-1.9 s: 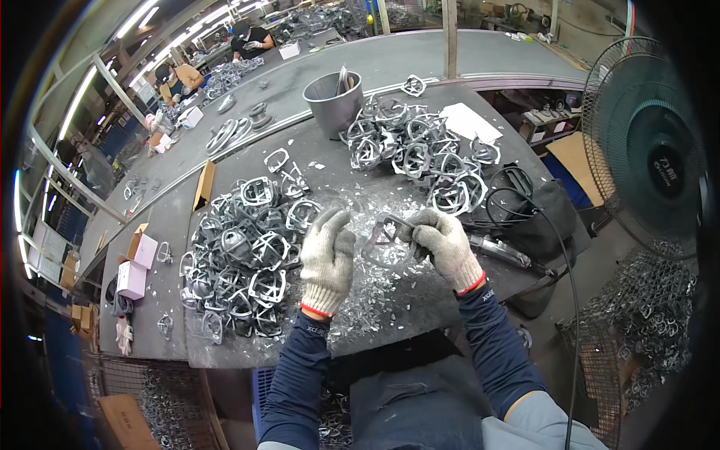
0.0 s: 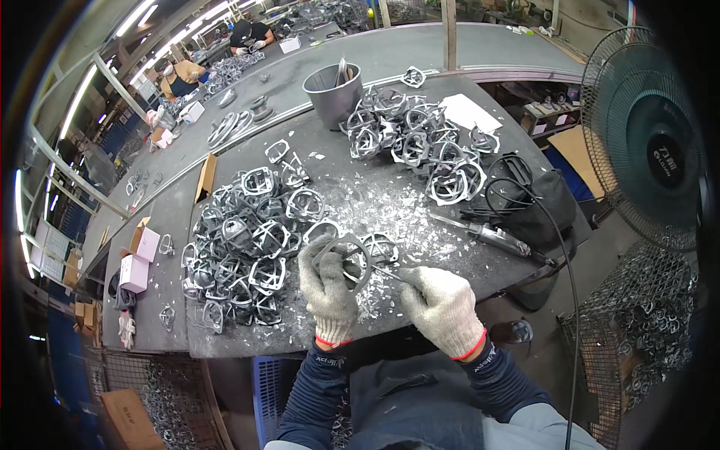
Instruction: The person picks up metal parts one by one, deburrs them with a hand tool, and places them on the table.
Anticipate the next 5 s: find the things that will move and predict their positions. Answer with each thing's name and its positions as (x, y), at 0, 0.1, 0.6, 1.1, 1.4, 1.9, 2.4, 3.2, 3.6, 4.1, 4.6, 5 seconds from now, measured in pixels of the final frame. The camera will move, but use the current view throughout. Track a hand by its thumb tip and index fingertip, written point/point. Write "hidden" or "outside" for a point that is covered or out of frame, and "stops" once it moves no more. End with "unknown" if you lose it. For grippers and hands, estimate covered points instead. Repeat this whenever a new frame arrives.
thin metal deburring file: (386, 272) (387, 273) (383, 253) (443, 217) (427, 226) (387, 247) (393, 248) (387, 268) (373, 270) (373, 257) (374, 243) (374, 232)
gray metal cage casting: (347, 263) (349, 265) (363, 248) (327, 234) (324, 236) stops
gray metal cage casting: (447, 186) (447, 186) (447, 186) (449, 186) (449, 198) (378, 258) (367, 266) (340, 257) (365, 263) (302, 204) (301, 210) (301, 210)
gray metal cage casting: hidden hidden hidden hidden hidden (442, 193) (442, 193) (442, 193) (442, 193) (442, 193) (431, 201) (375, 222)
left hand: (329, 253)/(326, 237) (328, 257)/(327, 239) (355, 241)/(340, 226) (335, 252)/(331, 226) (339, 244)/(331, 219) (370, 250)/(375, 228) (359, 272)/(358, 239) (333, 261)/(325, 230) (342, 278)/(350, 240) (317, 220)/(307, 187) (348, 219)/(347, 196) (389, 237)/(386, 210)
right hand: (406, 288)/(403, 276) (405, 287)/(403, 279) (393, 263)/(394, 256) (453, 197)/(452, 193) (463, 204)/(464, 198) (410, 252)/(400, 238) (415, 262)/(413, 250) (404, 284)/(402, 272) (386, 283)/(386, 272) (433, 236)/(433, 230) (431, 200)/(433, 197) (394, 234)/(396, 226)

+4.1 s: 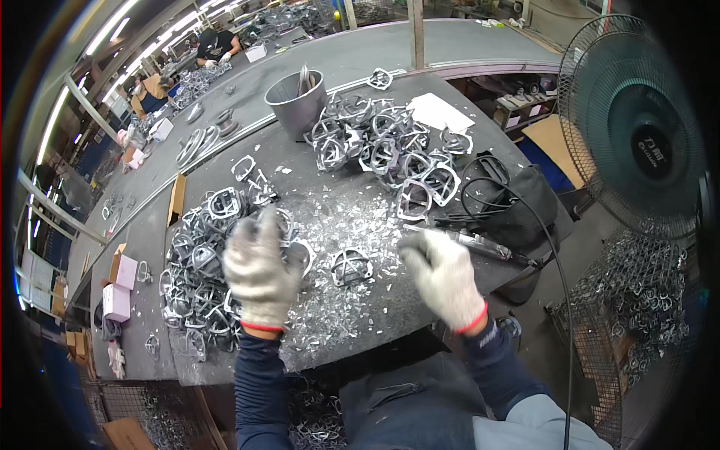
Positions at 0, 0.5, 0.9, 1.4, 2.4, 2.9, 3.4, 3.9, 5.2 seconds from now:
thin metal deburring file: (346, 279) (345, 265) (344, 253) (357, 263) (372, 281) (363, 289) (361, 285) (421, 230) (349, 287)
gray metal cage casting: (414, 201) (403, 210) (344, 243) (331, 285) (293, 274) (313, 284) (254, 271) (250, 215) hidden
gray metal cage casting: (441, 186) (441, 186) (441, 186) (441, 186) (441, 186) (441, 186) (441, 186) (446, 210) (315, 298)
left hand: (286, 242)/(272, 209) (317, 239)/(314, 215) (361, 257)/(355, 227) (326, 267)/(322, 259) (289, 262)/(286, 253) (307, 267)/(303, 261) (270, 261)/(264, 257) (270, 229)/(258, 200) (286, 286)/(295, 273)
right hand: (407, 252)/(406, 245) (404, 209)/(406, 206) (365, 253)/(367, 244) (376, 274)/(378, 266) (394, 289)/(395, 283) (381, 301)/(383, 292) (382, 289)/(383, 285) (437, 215)/(440, 207) (372, 295)/(369, 286)

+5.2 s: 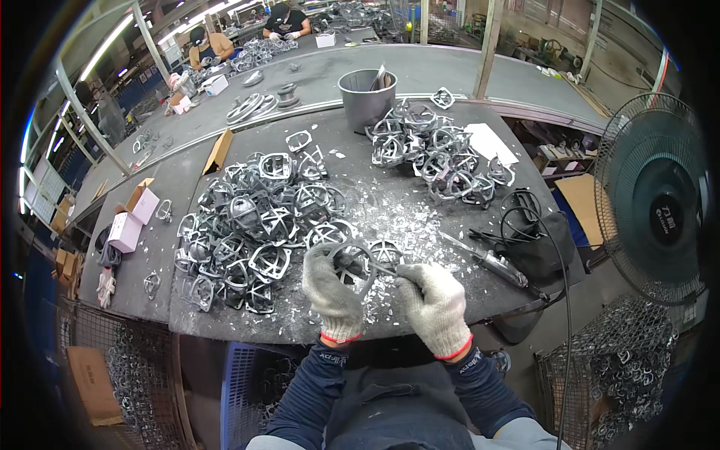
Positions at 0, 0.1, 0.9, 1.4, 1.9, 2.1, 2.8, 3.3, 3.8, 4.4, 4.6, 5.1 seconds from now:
thin metal deburring file: (384, 269) (387, 268) (402, 271) (424, 273) (411, 268) (402, 268) (440, 270) (451, 266) (394, 236) (332, 252) (334, 251) (370, 261)
gray metal cage casting: (352, 270) (353, 266) (389, 267) (375, 258) (399, 281) (410, 268) (324, 147) hidden hidden hidden hidden hidden
gray metal cage casting: hidden hidden hidden hidden hidden hidden hidden (419, 156) (377, 243) (321, 266) (312, 248) (327, 250)
left hand: (325, 254)/(334, 244) (329, 256)/(337, 247) (368, 249)/(374, 242) (348, 235)/(354, 236) (367, 261)/(375, 259) (392, 272)/(392, 260) (339, 164)/(333, 151) (425, 152)/(410, 157) (350, 223)/(364, 239) (303, 258)/(316, 268) (292, 245)/(300, 247) (310, 246)/(314, 245)
right hand: (403, 282)/(403, 272) (407, 284)/(408, 273) (408, 282)/(416, 277) (443, 283)/(445, 278) (427, 279)/(429, 275) (408, 272)/(417, 274) (453, 279)/(448, 271) (467, 276)/(463, 264) (411, 262)/(409, 244) (346, 272)/(341, 254) (344, 270)/(343, 255) (387, 282)/(385, 265)

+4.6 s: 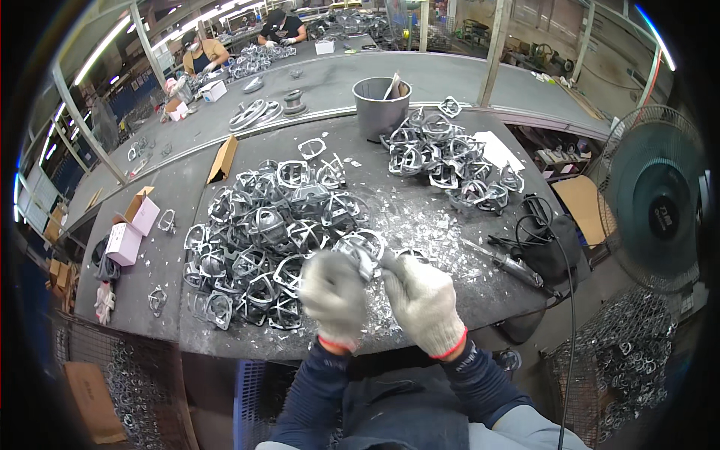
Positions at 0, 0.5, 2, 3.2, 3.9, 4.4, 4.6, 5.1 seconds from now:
thin metal deburring file: (378, 262) (413, 270) (452, 213) (425, 281) (427, 283) (428, 285) (431, 266) hidden
gray metal cage casting: (358, 260) (367, 261) (340, 269) stops
gray metal cage casting: hidden hidden (445, 221) (415, 281) (435, 287) (391, 263) (418, 273) (436, 284)
left hand: (337, 257)/(343, 259) (350, 257)/(351, 257) (368, 280)/(369, 260) (386, 269)/(389, 251) (423, 311)/(417, 278) (372, 252)/(376, 251) (388, 260)/(396, 265) (415, 272)/(415, 274)
right hand: (388, 280)/(387, 266) (429, 290)/(427, 274) (461, 220)/(454, 217) (438, 296)/(438, 281) (452, 275)/(444, 272) (440, 302)/(440, 292) (444, 288)/(444, 275) (434, 283)/(436, 278)

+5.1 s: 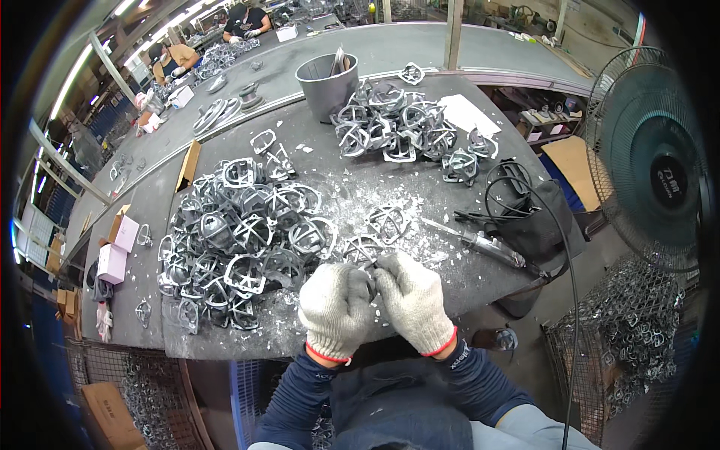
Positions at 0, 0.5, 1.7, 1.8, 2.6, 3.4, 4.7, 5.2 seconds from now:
thin metal deburring file: hidden hidden (332, 295) (332, 295) (357, 275) (340, 279) (388, 268) hidden
gray metal cage casting: (367, 281) (275, 227) (272, 231) (272, 231) (272, 231) (272, 231) hidden hidden
gray metal cage casting: (387, 223) (385, 218) (334, 255) (334, 257) (290, 254) (306, 253) hidden hidden
left hand: (348, 267)/(351, 268) (293, 249)/(281, 221) (299, 251)/(326, 249) (299, 251)/(327, 250) (294, 254)/(291, 253) (290, 258)/(306, 263) (336, 158)/(323, 148) (357, 158)/(360, 157)
right hand: (378, 275)/(380, 269) (388, 234)/(387, 228) (362, 302)/(354, 288) (360, 303)/(352, 290) (370, 289)/(372, 281) (350, 287)/(353, 285) (406, 284)/(403, 270) (429, 256)/(417, 246)

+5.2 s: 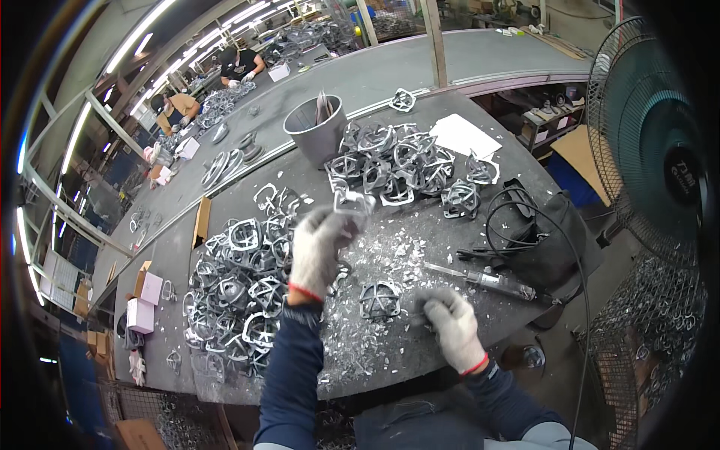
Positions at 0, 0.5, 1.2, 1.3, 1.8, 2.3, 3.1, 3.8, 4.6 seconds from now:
thin metal deburring file: hidden hidden (364, 317) (361, 318) (350, 322) (336, 335) (327, 327) (317, 318) (328, 319)
gray metal cage casting: (352, 210) (372, 320) (348, 328) (359, 333) (315, 315) (290, 315) hidden hidden hidden
gray metal cage casting: hidden hidden hidden hidden hidden hidden (324, 206) (314, 328) (291, 319)
left hand: (344, 217)/(349, 212) (334, 311)/(374, 306) (315, 318)/(334, 319) (343, 326)/(350, 323) (310, 317)/(295, 302) (267, 316)/(278, 314) (260, 314)/(248, 303) (289, 319)/(297, 306) (271, 311)/(281, 302)
right hand: (429, 305)/(417, 295) (394, 294)/(383, 286) (380, 329)/(377, 317) (374, 321)/(371, 310) (373, 337)/(370, 327) (350, 337)/(358, 337) (340, 198)/(338, 195) (344, 331)/(339, 321) (354, 335)/(349, 327)

